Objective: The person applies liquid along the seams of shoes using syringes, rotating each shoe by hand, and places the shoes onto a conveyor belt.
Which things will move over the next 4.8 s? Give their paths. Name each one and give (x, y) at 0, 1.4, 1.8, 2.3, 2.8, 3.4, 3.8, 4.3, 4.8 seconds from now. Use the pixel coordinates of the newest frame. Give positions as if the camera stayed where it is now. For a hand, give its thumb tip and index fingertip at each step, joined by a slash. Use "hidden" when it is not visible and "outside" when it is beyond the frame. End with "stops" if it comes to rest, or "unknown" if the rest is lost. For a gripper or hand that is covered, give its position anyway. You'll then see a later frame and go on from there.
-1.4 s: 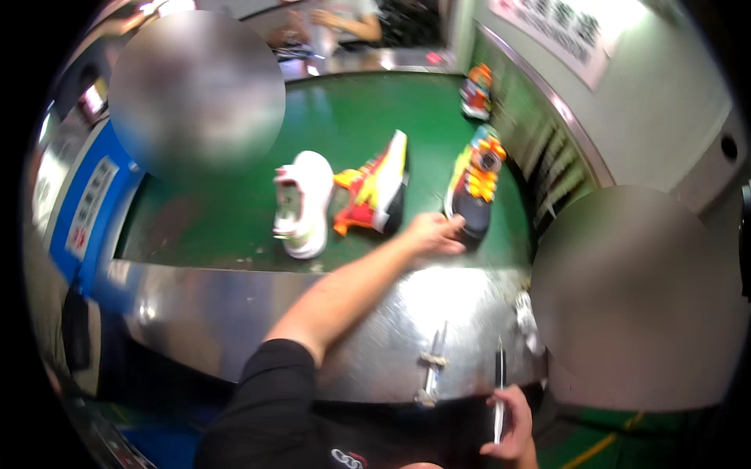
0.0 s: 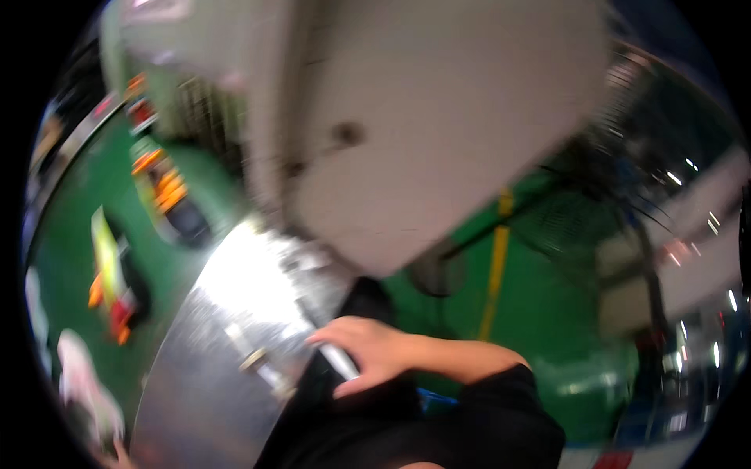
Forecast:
red, black and yellow sneaker with orange tongue: (113, 279) (114, 258) outside hidden hidden outside (185, 467) outside outside
slim syringe of black liquid: (329, 347) (340, 321) (338, 337) (292, 372) (310, 365) (316, 355) (335, 348) (326, 344) (328, 349)
right hand: (345, 393)/(317, 338) (369, 387)/(341, 319) (372, 386)/(342, 335) (348, 422)/(292, 359) (354, 416)/(307, 355) (358, 408)/(318, 337) (374, 403)/(334, 339) (351, 403)/(323, 339) (350, 395)/(322, 346)

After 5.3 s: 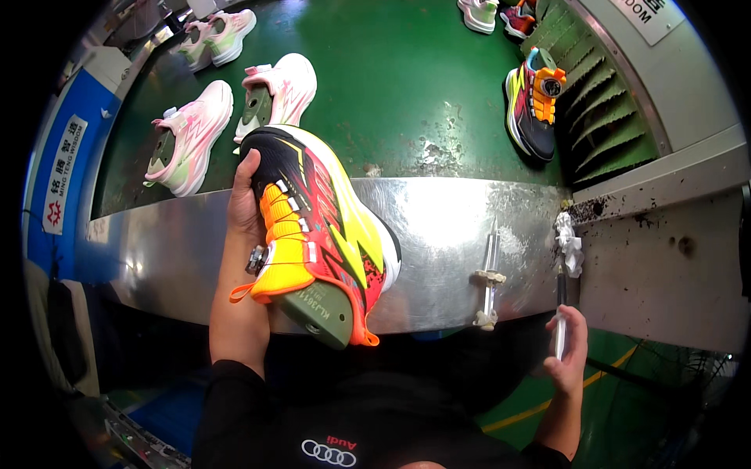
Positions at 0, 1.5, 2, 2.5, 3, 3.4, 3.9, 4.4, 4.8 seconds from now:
red, black and yellow sneaker with orange tongue: (317, 240) (300, 279) (294, 282) (290, 283) (285, 269) (281, 262) (282, 256) stops
slim syringe of black liquid: (561, 311) (405, 297) (383, 297) (381, 305) (385, 299) (397, 292) (402, 286) (399, 281) (490, 343)
left hand: (253, 146)/(290, 142) (300, 267)/(292, 183) (298, 280)/(288, 189) (293, 280)/(284, 190) (278, 264)/(272, 179) (264, 248)/(262, 170) (253, 240)/(260, 168) unknown
right hand: (546, 365)/(559, 307) (594, 427)/(428, 309) (568, 442)/(404, 314) (541, 468)/(402, 323) (524, 451)/(404, 329) (523, 429)/(421, 317) (532, 412)/(412, 305) (530, 406)/(410, 296) (570, 449)/(520, 375)

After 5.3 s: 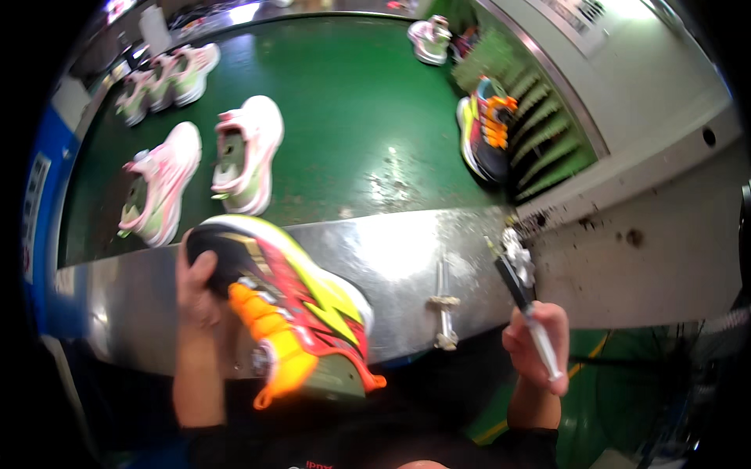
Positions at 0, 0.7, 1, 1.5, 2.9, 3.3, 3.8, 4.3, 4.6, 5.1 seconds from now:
red, black and yellow sneaker with orange tongue: (287, 305) (294, 328) (304, 327) (312, 330) (310, 338) (308, 338) (312, 329) (326, 320) (326, 310) (325, 308)
slim syringe of black liquid: (526, 311) (509, 314) (513, 314) (510, 323) (437, 386) (447, 397) (474, 414) (486, 425) (456, 428) (438, 421)
left hand: (209, 257)/(216, 229) (333, 412)/(358, 377) (367, 401)/(389, 376) (370, 398)/(397, 378) (390, 407)/(411, 394) (392, 406)/(412, 392) (380, 391)/(406, 373) (384, 370)/(429, 355) (384, 350)/(433, 333) (383, 344)/(435, 332)
right hand: (560, 400)/(535, 309) (512, 362)/(510, 307) (516, 358)/(516, 307) (514, 368)/(517, 316) outside/(466, 407) outside/(471, 422) outside/(495, 436) outside/(491, 451) outside/(452, 452) outside/(425, 441)

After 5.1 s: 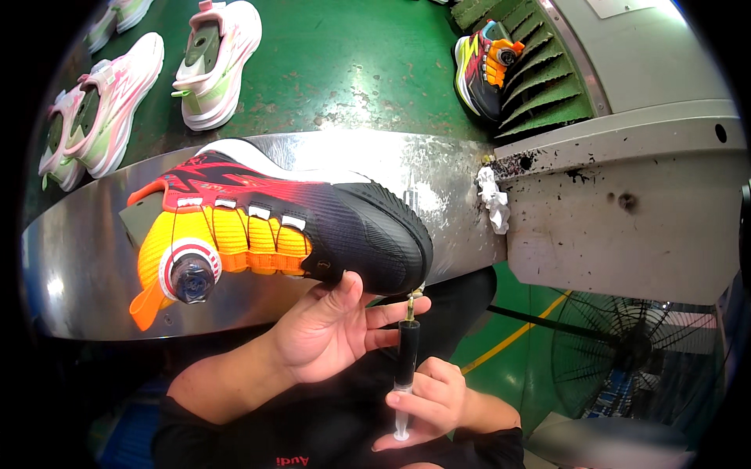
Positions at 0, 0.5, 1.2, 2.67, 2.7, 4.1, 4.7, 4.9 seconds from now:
red, black and yellow sneaker with orange tongue: (276, 223) (245, 255) (272, 230) (260, 252) (259, 258) (225, 238) (205, 246) (202, 247)
slim syringe of black liquid: (406, 369) (489, 322) (470, 248) (469, 229) stops
large clear syringe with taped grip: (411, 202) (411, 202) (411, 202) (411, 202) (423, 245) (439, 266) (363, 257) (340, 252)
left hand: (343, 268)/(402, 262) (294, 353)/(324, 315) (242, 201)/(206, 99) (161, 263)/(147, 121) (163, 269)/(146, 121) (144, 156)/(180, 128) (155, 222)/(165, 139) (155, 230)/(165, 142)
right hand: (380, 434)/(388, 393) (426, 388)/(476, 334) (430, 296)/(462, 247) (391, 307)/(404, 234) (390, 305)/(402, 234) (428, 364)/(442, 254) (582, 333)/(398, 224) (571, 334)/(379, 223)

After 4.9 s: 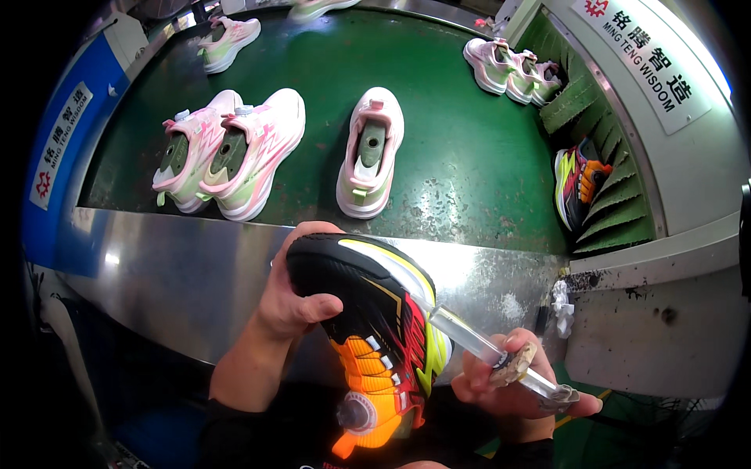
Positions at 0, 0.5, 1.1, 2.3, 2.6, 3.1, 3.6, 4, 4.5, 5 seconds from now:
red, black and yellow sneaker with orange tongue: (373, 328) (368, 327) (370, 329) (361, 333) (359, 342) (381, 381) (386, 401) (386, 405) (386, 410) (387, 413)
large clear syringe with taped grip: (495, 356) (483, 353) (490, 387) (478, 435) (480, 444) (487, 455) (490, 459) (492, 462) stops
left hand: (339, 308)/(337, 229) (334, 313)/(332, 229) (326, 309)/(324, 226) (295, 309)/(317, 245) (291, 325)/(299, 243) (325, 427)/(304, 289) (325, 464)/(331, 351) unknown
right hand: (599, 412)/(509, 339) (590, 409)/(492, 345) (580, 452)/(500, 381) outside/(481, 435) outside/(478, 443) outside/(481, 453) outside/(482, 457) outside/(487, 463) outside/(487, 467) outside/(489, 468)

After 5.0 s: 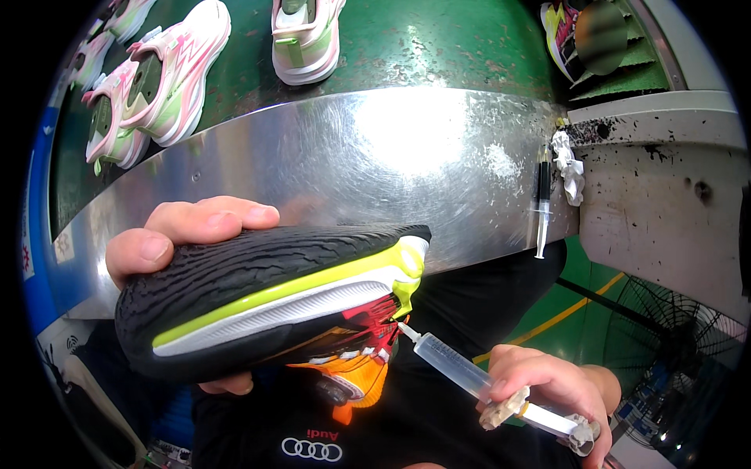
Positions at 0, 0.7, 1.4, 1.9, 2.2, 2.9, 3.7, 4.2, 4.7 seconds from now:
red, black and yellow sneaker with orange tongue: (285, 311) (280, 315) (275, 320) (271, 318) (282, 267) (278, 233) (280, 239) (277, 237) (270, 239)
large clear syringe with taped grip: (493, 393) (491, 397) (492, 399) (489, 400) (483, 382) (471, 335) (485, 325) (489, 324) (481, 298)
left hand: (248, 419)/(156, 238) (236, 394)/(161, 234) (235, 406)/(147, 239) (249, 420)/(140, 254) (197, 329)/(150, 152) (141, 196)/(195, 134) (146, 176)/(206, 126) (145, 172)/(210, 125) (139, 172)/(208, 128)
right hand: outside/(492, 390) outside/(486, 400) outside/(488, 402) outside/(486, 403) outside/(478, 389) (579, 395)/(472, 330) (599, 357)/(484, 316) (601, 343)/(494, 316) (603, 325)/(487, 288)

